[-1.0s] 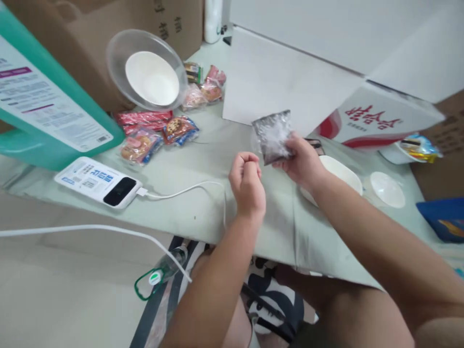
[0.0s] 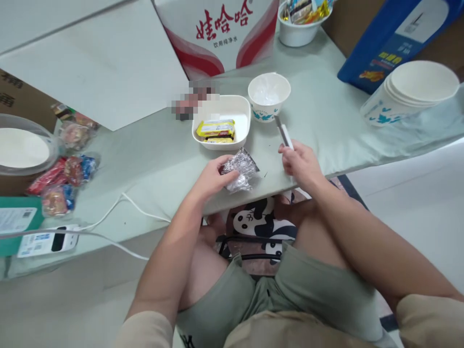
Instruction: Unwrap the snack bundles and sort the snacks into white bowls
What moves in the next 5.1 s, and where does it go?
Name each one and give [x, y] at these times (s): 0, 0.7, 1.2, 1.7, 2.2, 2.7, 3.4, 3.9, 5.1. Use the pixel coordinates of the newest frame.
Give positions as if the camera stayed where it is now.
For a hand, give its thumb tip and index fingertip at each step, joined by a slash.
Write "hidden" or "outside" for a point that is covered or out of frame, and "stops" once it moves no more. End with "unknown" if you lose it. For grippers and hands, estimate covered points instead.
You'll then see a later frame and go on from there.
dark brown snack packets: [241, 171] [232, 157] [237, 161] [244, 167] [243, 170] [245, 160] [236, 165] [240, 164] [235, 120]
clear plastic wrap: [243, 172] [232, 156] [237, 163] [244, 168] [242, 170] [229, 165] [222, 169] [227, 172] [213, 186]
white utility knife: [286, 138] [271, 137] [246, 162] [285, 161] [290, 151] stops
left hand: [242, 173]/[241, 161] [235, 157]/[216, 142] [234, 165]/[228, 145] [232, 166]/[226, 159] [229, 163]/[230, 167] [187, 164]/[189, 166] [211, 185]/[211, 189] [213, 170]/[209, 171] [180, 163]/[177, 166]
right hand: [281, 145]/[282, 153] [260, 145]/[263, 156] [249, 168]/[252, 168] [285, 166]/[287, 163] [260, 171]/[243, 150] [290, 158]/[283, 157] [240, 176]/[229, 172] [240, 179]/[234, 155] [226, 116]/[241, 126]

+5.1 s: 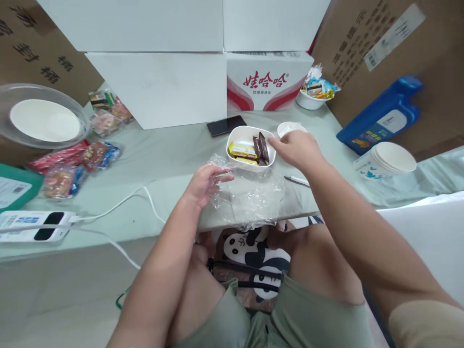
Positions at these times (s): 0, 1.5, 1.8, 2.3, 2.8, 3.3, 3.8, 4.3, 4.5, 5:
clear plastic wrap: [248, 196] [255, 179] [244, 182] [259, 188] [266, 201] [257, 188] [260, 194] [264, 195] [261, 191] [264, 191]
left hand: [225, 170]/[219, 172] [219, 163]/[219, 171] [210, 155]/[212, 165] [231, 174]/[215, 147] [236, 194]/[240, 184] [219, 156]/[214, 160] [242, 188]/[234, 179] [240, 184]/[229, 176] [234, 174]/[223, 170] [218, 160]/[218, 170]
right hand: [269, 142]/[279, 152] [288, 173]/[294, 169] [280, 190]/[276, 176] [290, 171]/[292, 172] [295, 169]/[292, 178] [293, 174]/[294, 184] [296, 169]/[299, 173] [291, 178]/[301, 176] [292, 178]/[300, 179] [311, 174]/[314, 174]

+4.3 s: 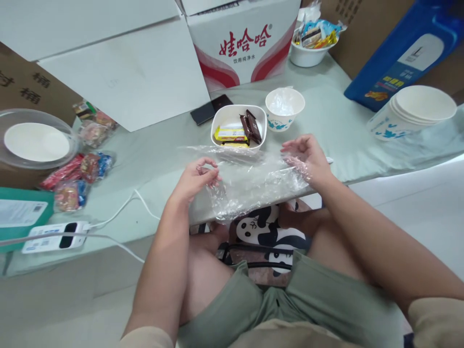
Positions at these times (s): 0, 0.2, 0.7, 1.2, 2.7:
clear plastic wrap: [252, 181] [249, 177] [252, 176] [243, 173] [256, 177]
left hand: [224, 174]/[214, 167] [215, 164]/[205, 161] [195, 153]/[198, 163] [210, 179]/[207, 152] [246, 171]/[240, 162]
right hand: [280, 158]/[293, 153] [282, 157]/[292, 156] [305, 149]/[309, 147] [288, 140]/[289, 125] [265, 164]/[269, 161]

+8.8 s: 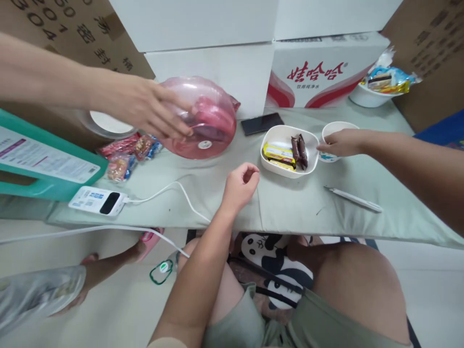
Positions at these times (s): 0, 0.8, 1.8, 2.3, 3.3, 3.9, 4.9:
white utility knife: [355, 200] [355, 200] [355, 200] [355, 200] [355, 200] [355, 200] [338, 181]
wrapped bundle of yellow, red and brown snacks: hidden [213, 122] [210, 123] [229, 135] [287, 171] [281, 191] [283, 176]
left hand: [258, 175]/[259, 175] [239, 176]/[231, 183] [217, 165]/[212, 178] [223, 164]/[219, 175] [279, 178]/[261, 166] [281, 180]/[272, 174] [276, 186]/[253, 148]
right hand: [312, 147]/[330, 143] [278, 186]/[292, 205] [219, 144]/[214, 119] unknown

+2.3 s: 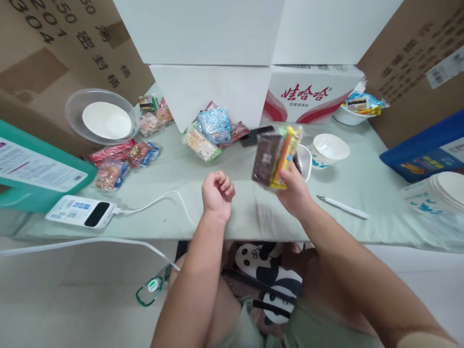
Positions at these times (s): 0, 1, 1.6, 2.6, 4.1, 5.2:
white utility knife: [344, 207] [344, 207] [344, 207] [333, 189] [314, 192] [307, 198]
wrapped bundle of yellow, red and brown snacks: [230, 146] [287, 181] [283, 200] [285, 186] [282, 184] [265, 174]
left hand: [226, 174]/[222, 184] [279, 187]/[260, 175] [281, 189]/[271, 183] [278, 195]/[252, 158] [280, 200]/[248, 156] [259, 174]/[239, 152]

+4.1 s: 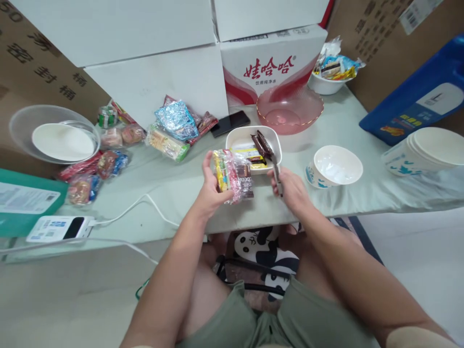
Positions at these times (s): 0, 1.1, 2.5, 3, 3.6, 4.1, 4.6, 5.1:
white utility knife: [277, 177] [278, 183] [288, 187] stops
wrapped bundle of yellow, red and brown snacks: [232, 176] [214, 168] [235, 195] [240, 202] [241, 194] [235, 199] stops
left hand: [239, 192]/[208, 150] [213, 168]/[195, 148] [238, 193]/[237, 169] [244, 209]/[251, 188] [244, 196]/[246, 179] [228, 200]/[227, 202] [237, 196]/[237, 200] [230, 190]/[222, 194]
right hand: [276, 170]/[268, 175] [275, 185]/[275, 180] [288, 167]/[287, 167] [267, 175]/[265, 179] [254, 202]/[252, 184] [248, 202]/[241, 191] [246, 205]/[240, 199] [244, 206]/[241, 206]

